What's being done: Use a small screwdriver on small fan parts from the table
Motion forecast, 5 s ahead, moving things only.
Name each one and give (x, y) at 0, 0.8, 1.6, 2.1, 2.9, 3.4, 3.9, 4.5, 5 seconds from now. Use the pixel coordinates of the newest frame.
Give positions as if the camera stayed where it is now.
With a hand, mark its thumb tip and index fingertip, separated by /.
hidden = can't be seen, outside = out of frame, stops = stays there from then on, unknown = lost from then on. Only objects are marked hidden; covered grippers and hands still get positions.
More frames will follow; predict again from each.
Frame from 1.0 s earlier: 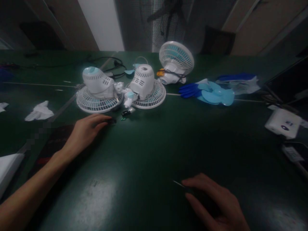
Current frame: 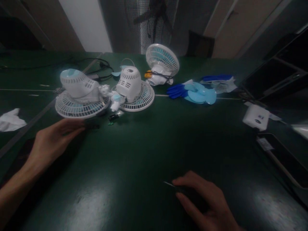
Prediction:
small black-handled screwdriver: (187, 192) (186, 192) (185, 191) (185, 191) (185, 191) (185, 192) (185, 191) (180, 204) (180, 204)
small black plastic switch casing: (92, 126) (91, 126) (93, 126) (93, 125) (93, 125) (94, 127) (95, 127) (147, 193) (147, 196)
tiny green circuit board: hidden hidden hidden hidden (94, 125) hidden hidden (149, 194) (149, 196)
left hand: (85, 130)/(83, 123) (82, 128)/(82, 122) (88, 126)/(90, 123) (91, 125)/(93, 124) (94, 126)/(94, 123) (95, 128)/(96, 126) (96, 129)/(96, 125) (151, 200)/(156, 194) (147, 199)/(155, 192)
right hand: (180, 194)/(176, 185) (180, 194)/(176, 185) (180, 195)/(175, 185) (179, 195)/(175, 185) (179, 195)/(174, 185) (179, 196)/(174, 186) (179, 195)/(174, 185) (178, 203)/(168, 199) (178, 205)/(168, 202)

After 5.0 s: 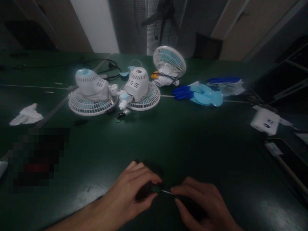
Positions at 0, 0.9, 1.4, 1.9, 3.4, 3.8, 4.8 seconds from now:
small black-handled screwdriver: (185, 199) (188, 193) stops
small black plastic switch casing: (153, 189) (142, 167) (111, 128) stops
tiny green circuit board: (155, 189) (131, 179) (131, 179) hidden (105, 124) (104, 125) (112, 126)
left hand: (152, 193)/(161, 186) (137, 168)/(147, 165) (119, 150)/(122, 142) (118, 146)/(120, 144) (106, 127)/(103, 122) (106, 128)/(103, 124) (110, 129)/(109, 125)
right hand: (183, 199)/(173, 196) (183, 196)/(178, 189) (182, 195)/(177, 186) (182, 193)/(177, 186) stops

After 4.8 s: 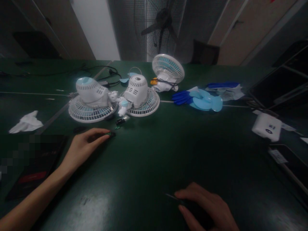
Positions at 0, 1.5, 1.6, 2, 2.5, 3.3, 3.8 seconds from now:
small black plastic switch casing: (110, 135) (152, 196) (152, 196) (153, 201) (106, 134) stops
left hand: (109, 136)/(108, 132) (155, 202)/(158, 197) (155, 201)/(159, 196) (147, 202)/(161, 203) (104, 137)/(107, 131) (99, 135)/(97, 133) (105, 133)/(105, 132)
right hand: (183, 205)/(179, 197) (179, 209)/(173, 202) (180, 207)/(175, 199) stops

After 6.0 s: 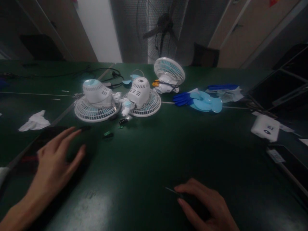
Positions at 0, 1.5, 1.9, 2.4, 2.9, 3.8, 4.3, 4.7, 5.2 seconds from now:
small black plastic switch casing: (108, 135) (161, 183) (161, 183) (133, 139) (110, 129) stops
tiny green circuit board: (108, 134) (164, 183) hidden hidden hidden hidden hidden hidden hidden
left hand: (79, 147)/(78, 131) (160, 186)/(169, 182) (160, 189)/(170, 182) (129, 143)/(134, 138) (104, 133)/(104, 125) (107, 132)/(107, 125) (107, 131)/(108, 125) stops

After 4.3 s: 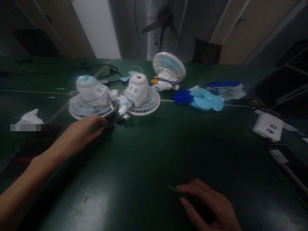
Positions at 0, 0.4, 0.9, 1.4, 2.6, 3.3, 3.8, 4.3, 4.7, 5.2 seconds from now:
small black plastic switch casing: (109, 128) (109, 129) (109, 128) (109, 129) (129, 159) (128, 156) (133, 161) (129, 157) (126, 154) (121, 149)
left hand: (103, 130)/(104, 124) (104, 131)/(105, 125) (104, 131)/(106, 124) (107, 130)/(109, 127) (134, 164)/(137, 160) (130, 163)/(136, 156) (126, 176)/(138, 171) (125, 188)/(141, 183) (121, 165)/(134, 161) (121, 154)/(127, 146)

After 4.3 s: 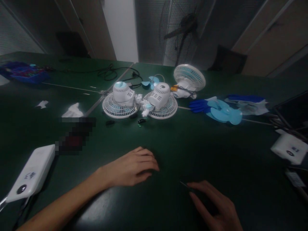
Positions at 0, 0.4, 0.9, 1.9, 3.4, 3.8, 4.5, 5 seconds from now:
small black-handled screwdriver: (199, 194) (201, 195) (201, 195) (201, 196) (197, 206) (197, 206) (197, 204) (196, 203)
small black plastic switch casing: (150, 153) (148, 149) (145, 146) (143, 144) (166, 188) (165, 188) (146, 143) (120, 125)
tiny green circuit board: hidden (145, 169) (145, 169) (144, 166) (169, 189) (168, 188) (146, 142) (155, 160)
left hand: (149, 175)/(163, 174) (145, 157)/(156, 157) (145, 149)/(149, 144) (141, 167)/(142, 165) (168, 193)/(172, 190) (170, 196)/(173, 191) (146, 146)/(148, 143) (123, 126)/(124, 123)
right hand: (193, 196)/(189, 187) (193, 196)/(188, 186) (194, 198)/(189, 187) (194, 197)/(190, 188) (192, 206)/(184, 199) (190, 208)/(185, 199) (192, 205)/(185, 196) (191, 204)/(185, 195)

